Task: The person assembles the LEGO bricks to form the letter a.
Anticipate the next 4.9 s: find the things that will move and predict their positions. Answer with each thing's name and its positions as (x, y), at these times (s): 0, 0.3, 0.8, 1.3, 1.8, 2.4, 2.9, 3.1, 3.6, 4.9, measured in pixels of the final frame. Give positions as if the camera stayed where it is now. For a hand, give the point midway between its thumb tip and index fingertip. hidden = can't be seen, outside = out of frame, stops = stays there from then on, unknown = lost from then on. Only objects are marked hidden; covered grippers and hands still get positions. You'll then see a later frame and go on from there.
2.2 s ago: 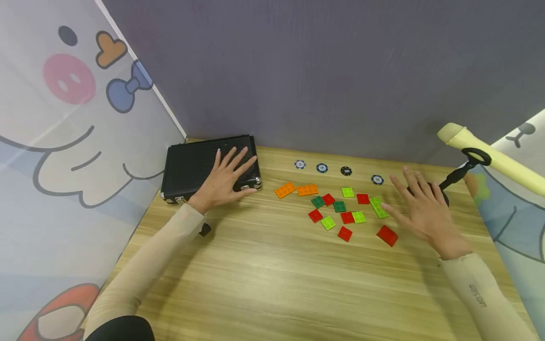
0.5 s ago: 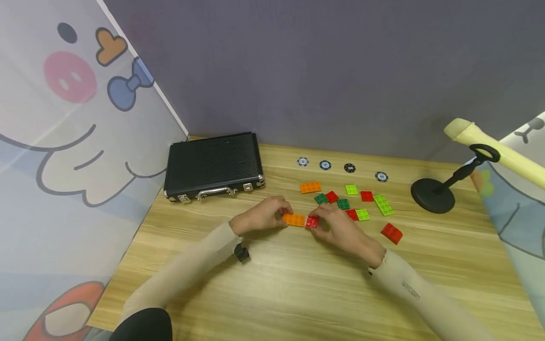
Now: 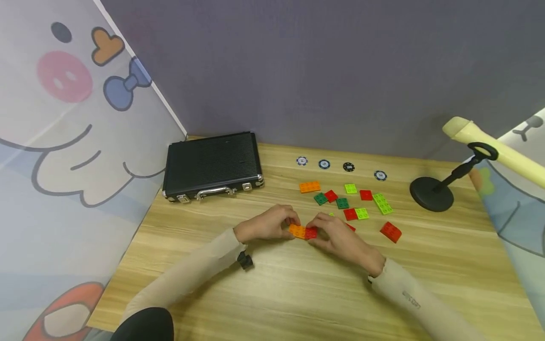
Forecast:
orange rectangular LEGO brick: (297, 231) (299, 231) (299, 230) (299, 229) (308, 239) stops
red square LEGO brick: (311, 233) (313, 233) (313, 232) (312, 230) (314, 234) (322, 240) stops
dark green square LEGO brick: (320, 199) (320, 199) (320, 199) (320, 199) (320, 199) (321, 197) (308, 218) (298, 230) (300, 237) (299, 236)
left hand: (297, 236) (297, 237) (297, 237) (297, 235) (304, 223) (324, 201) (310, 222) (300, 235) (302, 243) (302, 243)
right hand: (308, 239) (309, 240) (310, 239) (309, 236) (312, 240) (320, 247) stops

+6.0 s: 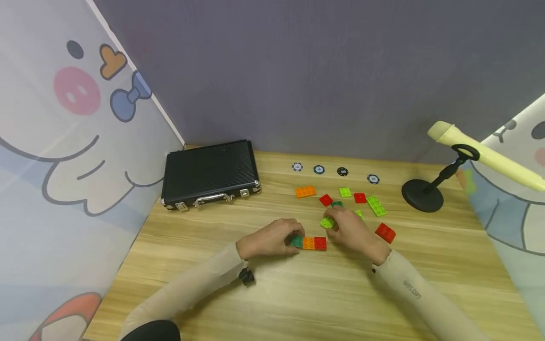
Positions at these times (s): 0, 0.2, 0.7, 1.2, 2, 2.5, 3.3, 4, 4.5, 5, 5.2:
lime green square LEGO brick: (327, 223) (326, 226) (320, 242) stops
red square LEGO brick: (345, 227) (345, 227) hidden hidden (344, 230) (338, 228) (299, 239) stops
right hand: (328, 228) (327, 231) (320, 248) (318, 249) (339, 233) (336, 233) (296, 245) stops

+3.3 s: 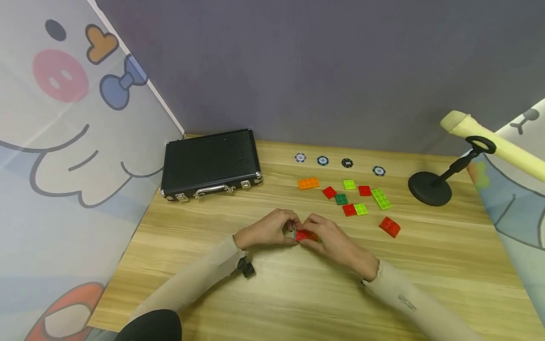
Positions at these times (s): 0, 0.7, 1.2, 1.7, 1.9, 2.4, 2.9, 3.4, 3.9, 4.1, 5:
lime green square LEGO brick: (361, 208) (361, 208) (361, 208) (361, 208) (361, 208) (361, 208) (361, 208) (361, 208) (357, 210) (335, 229) (325, 235)
right hand: (298, 240) (298, 241) (298, 239) (297, 240) (299, 239) (298, 239) (299, 241) (362, 210) (360, 217) (337, 235) (324, 243)

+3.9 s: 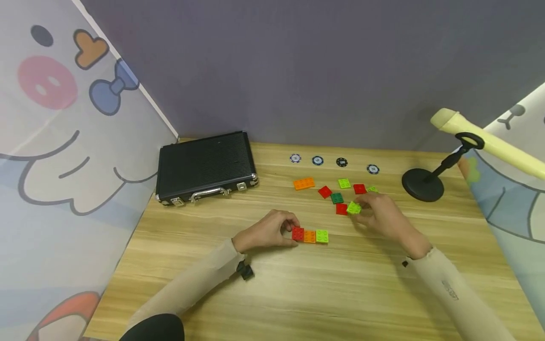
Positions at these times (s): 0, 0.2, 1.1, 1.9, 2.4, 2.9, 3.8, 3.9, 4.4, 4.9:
lime green square LEGO brick: (353, 208) (332, 228) (323, 235) stops
red square LEGO brick: (341, 209) (341, 209) (341, 209) (341, 209) (341, 209) (341, 210) (300, 232) stops
right hand: (356, 215) (335, 234) (321, 242) (321, 244) (322, 242) (342, 214) (297, 239) (297, 239) (296, 240) (308, 224)

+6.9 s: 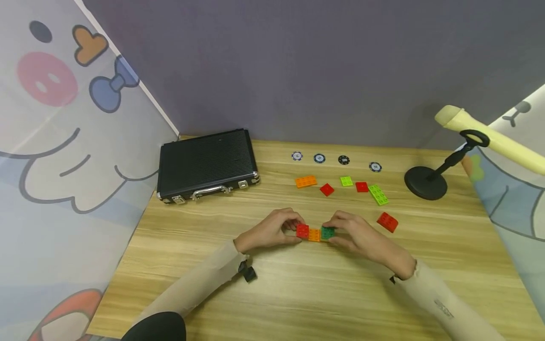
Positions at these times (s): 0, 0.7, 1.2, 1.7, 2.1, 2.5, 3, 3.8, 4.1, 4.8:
red square LEGO brick: (327, 189) (327, 189) (327, 189) (328, 193) (328, 202) (310, 226) (305, 230) stops
right hand: (327, 239) (327, 238) (328, 211) (328, 197) (327, 208) (309, 232) (302, 238) stops

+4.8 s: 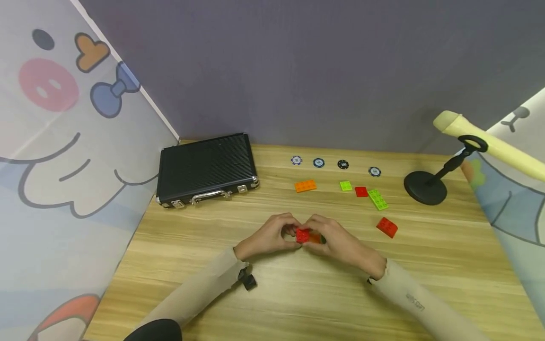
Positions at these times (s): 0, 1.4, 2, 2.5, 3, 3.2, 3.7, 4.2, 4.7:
red square LEGO brick: (361, 191) (347, 201) (330, 233) (329, 235) stops
right hand: (302, 242) (346, 206) (327, 240) stops

